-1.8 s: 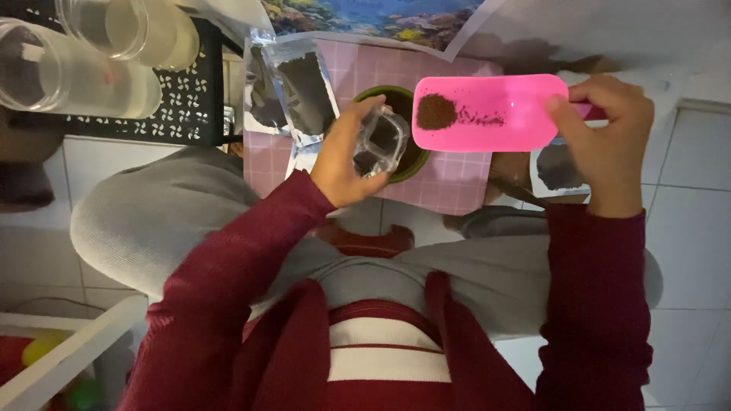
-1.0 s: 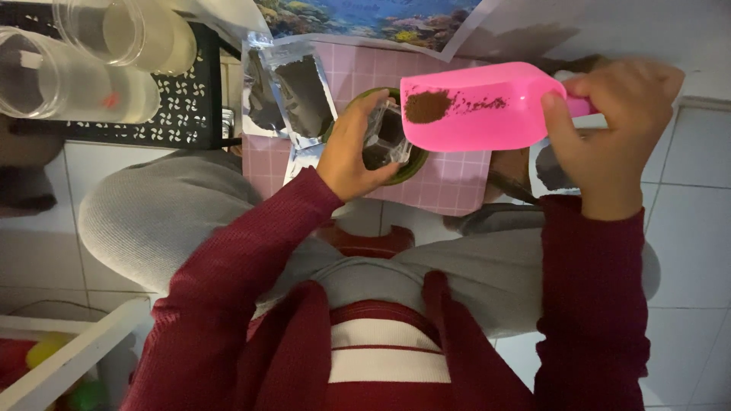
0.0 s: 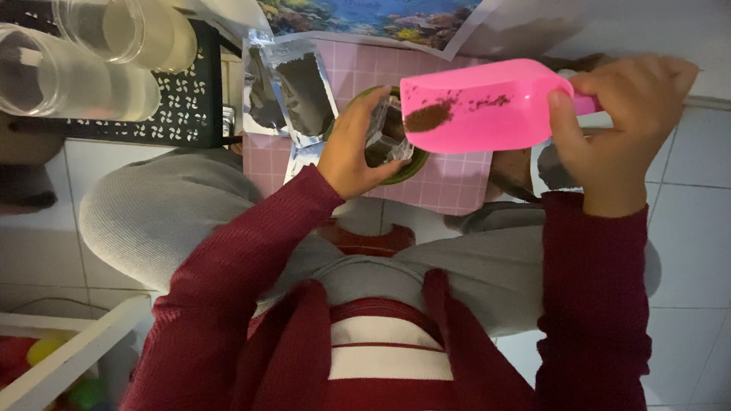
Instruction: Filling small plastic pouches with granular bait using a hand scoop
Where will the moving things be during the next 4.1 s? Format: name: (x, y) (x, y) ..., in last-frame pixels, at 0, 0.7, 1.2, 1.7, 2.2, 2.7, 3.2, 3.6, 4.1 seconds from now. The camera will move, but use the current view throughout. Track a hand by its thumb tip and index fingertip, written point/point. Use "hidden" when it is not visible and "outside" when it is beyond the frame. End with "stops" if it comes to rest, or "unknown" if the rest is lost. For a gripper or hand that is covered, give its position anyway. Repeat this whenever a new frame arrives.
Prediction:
pink plastic scoop: (493, 106) (489, 110) (486, 113) (481, 115) (473, 119) (471, 119) (472, 115) (470, 118) (471, 121)
right hand: (556, 82)/(568, 97) (555, 89)/(562, 97) (553, 87)/(559, 99) (546, 95)/(553, 102) (526, 100)/(540, 114) (538, 124)/(536, 110) (569, 121)/(542, 105) (572, 119)/(534, 106) (577, 117)/(537, 114)

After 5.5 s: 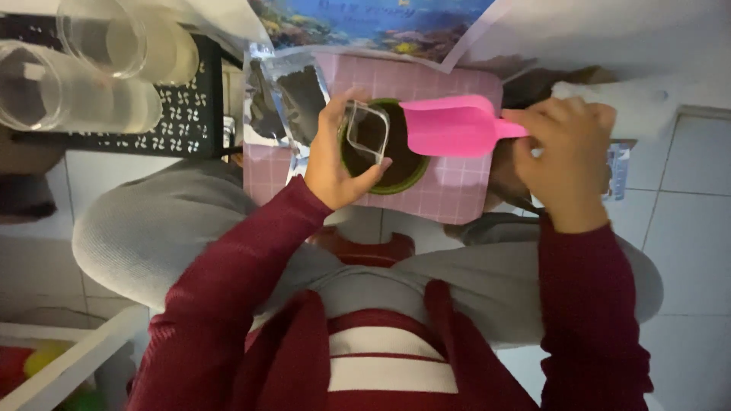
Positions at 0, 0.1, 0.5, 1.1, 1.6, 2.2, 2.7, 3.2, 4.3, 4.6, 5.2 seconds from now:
pink plastic scoop: (457, 126) (445, 133) (426, 135) (435, 147) (469, 140) (506, 112) (485, 111) (479, 119) (432, 134) (424, 136) (436, 143)
small open clear plastic pouch: (364, 132) (362, 134) (359, 139) (356, 137) (358, 132) (384, 133) (389, 137) (391, 143) (348, 112) stops
left hand: (384, 162)/(351, 94) (387, 159)/(349, 91) (379, 162)/(347, 99) (376, 158)/(345, 99) (375, 158)/(347, 97) (395, 162)/(377, 98) (402, 162)/(382, 97) (403, 164)/(387, 100) (369, 139)/(326, 75) (371, 144)/(333, 79) (369, 144)/(331, 80)
right hand: (531, 134)/(503, 115) (505, 144)/(487, 128) (481, 143)/(460, 129) (490, 159)/(482, 144) (523, 162)/(522, 144) (586, 129)/(581, 113) (580, 119)/(553, 102) (581, 116)/(548, 108) (487, 137)/(471, 120) (479, 143)/(460, 124) (497, 153)/(484, 132)

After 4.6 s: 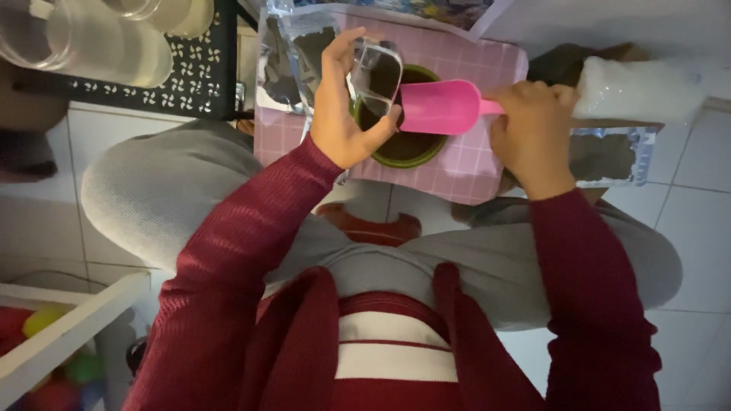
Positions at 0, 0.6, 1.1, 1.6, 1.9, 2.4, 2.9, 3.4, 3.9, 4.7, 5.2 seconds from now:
pink plastic scoop: (445, 107) (455, 117) (495, 111) (520, 90) (530, 78) (505, 91) (499, 97) (472, 102) (432, 110) (462, 119) (498, 115)
small open clear plastic pouch: (375, 75) (373, 78) (374, 75) (392, 88) (406, 101) (407, 113) (405, 116) (376, 102) (367, 105) (367, 89) (374, 91)
left hand: (393, 110)/(361, 32) (391, 111)/(359, 34) (390, 108)/(362, 33) (404, 124)/(387, 48) (409, 134)/(405, 60) (411, 140)/(409, 69) (410, 142)/(412, 73) (386, 135)/(373, 62) (382, 135)/(360, 61) (383, 125)/(356, 49) (387, 127)/(370, 51)
right hand: (504, 117)/(486, 95) (519, 130)/(508, 107) (557, 127)/(558, 105) (595, 104)/(603, 84) (624, 87)/(624, 71) (611, 97)/(587, 86) (603, 90)/(578, 91) (544, 110)/(515, 93) (494, 114)/(471, 98) (513, 129)/(514, 110) (567, 129)/(563, 106)

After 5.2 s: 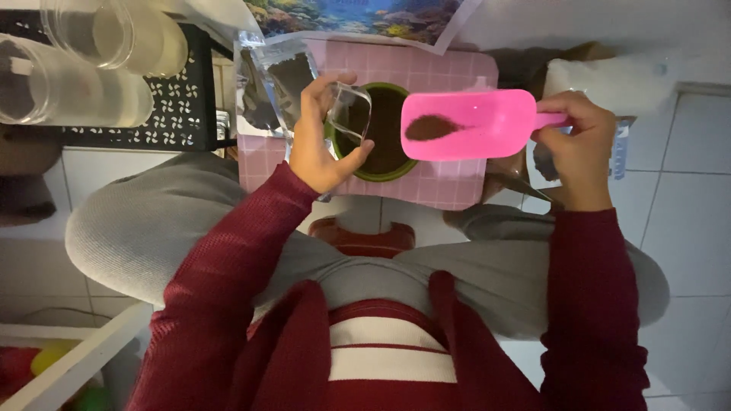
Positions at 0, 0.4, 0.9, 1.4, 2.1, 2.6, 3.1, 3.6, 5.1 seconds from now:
pink plastic scoop: (474, 124) (481, 98) (468, 99) (460, 105) (464, 103) (460, 109) (460, 105) (452, 99) (440, 130)
small open clear plastic pouch: (347, 114) (369, 126) (376, 126) (375, 130) (377, 130) (375, 131) (376, 127) (354, 118) (348, 121)
left hand: (364, 146)/(339, 77) (378, 156)/(366, 91) (385, 154)/(372, 91) (388, 155)/(372, 91) (387, 156)/(374, 92) (388, 156)/(377, 91) (385, 151)/(374, 85) (364, 145)/(346, 80) (359, 148)/(337, 83)
right hand: (542, 133)/(535, 112) (550, 112)/(552, 89) (555, 106)/(544, 86) (551, 105)/(534, 93) (558, 103)/(535, 94) (554, 107)/(532, 99) (574, 100)/(532, 99) (526, 109)/(502, 94) (497, 136)/(492, 120)

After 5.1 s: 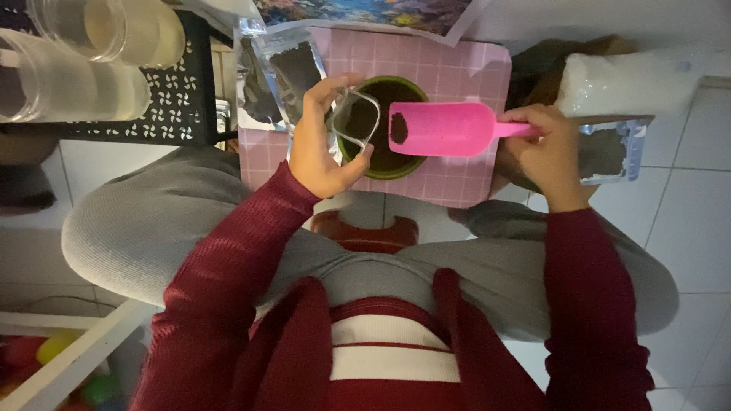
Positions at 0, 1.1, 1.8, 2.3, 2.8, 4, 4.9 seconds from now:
pink plastic scoop: (449, 129) (491, 111) (483, 115) (479, 109) (476, 115) (485, 110) (439, 124)
small open clear plastic pouch: (355, 120) (376, 127) (381, 132) (386, 133) (386, 135) (387, 134) (361, 128)
left hand: (365, 147)/(345, 81) (382, 159)/(374, 94) (390, 161)/(388, 97) (395, 161)/(387, 96) (397, 158)/(390, 96) (391, 161)/(387, 97) (371, 154)/(358, 90)
right hand: (508, 136)/(503, 120) (577, 131)/(573, 106) (575, 127)/(560, 111) (577, 120)/(557, 103) (577, 127)/(556, 113) (584, 121)/(573, 113) (500, 135)/(481, 120)

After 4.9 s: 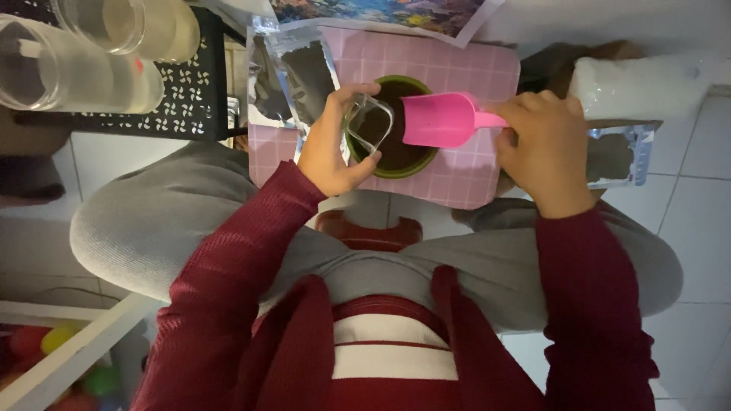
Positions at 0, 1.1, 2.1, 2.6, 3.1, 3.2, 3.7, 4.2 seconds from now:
pink plastic scoop: (445, 120) (441, 135) (508, 77) (491, 90) (479, 97) (480, 100) (501, 78) (438, 114)
small open clear plastic pouch: (368, 123) (362, 112) (388, 114) (387, 121) (389, 127) (388, 127) (373, 120) (360, 131)
left hand: (377, 149)/(366, 85) (369, 141)/(354, 77) (396, 148)/(377, 78) (400, 150)/(380, 80) (397, 153)/(386, 83) (398, 151)/(385, 83) (378, 152)/(369, 85) (375, 152)/(355, 90)
right hand: (507, 131)/(487, 115) (504, 149)/(493, 130) (600, 93)/(601, 71) (585, 94)/(579, 78) (597, 103)/(569, 92) (596, 105)/(571, 92) (569, 91)/(570, 77) (495, 119)/(480, 108)

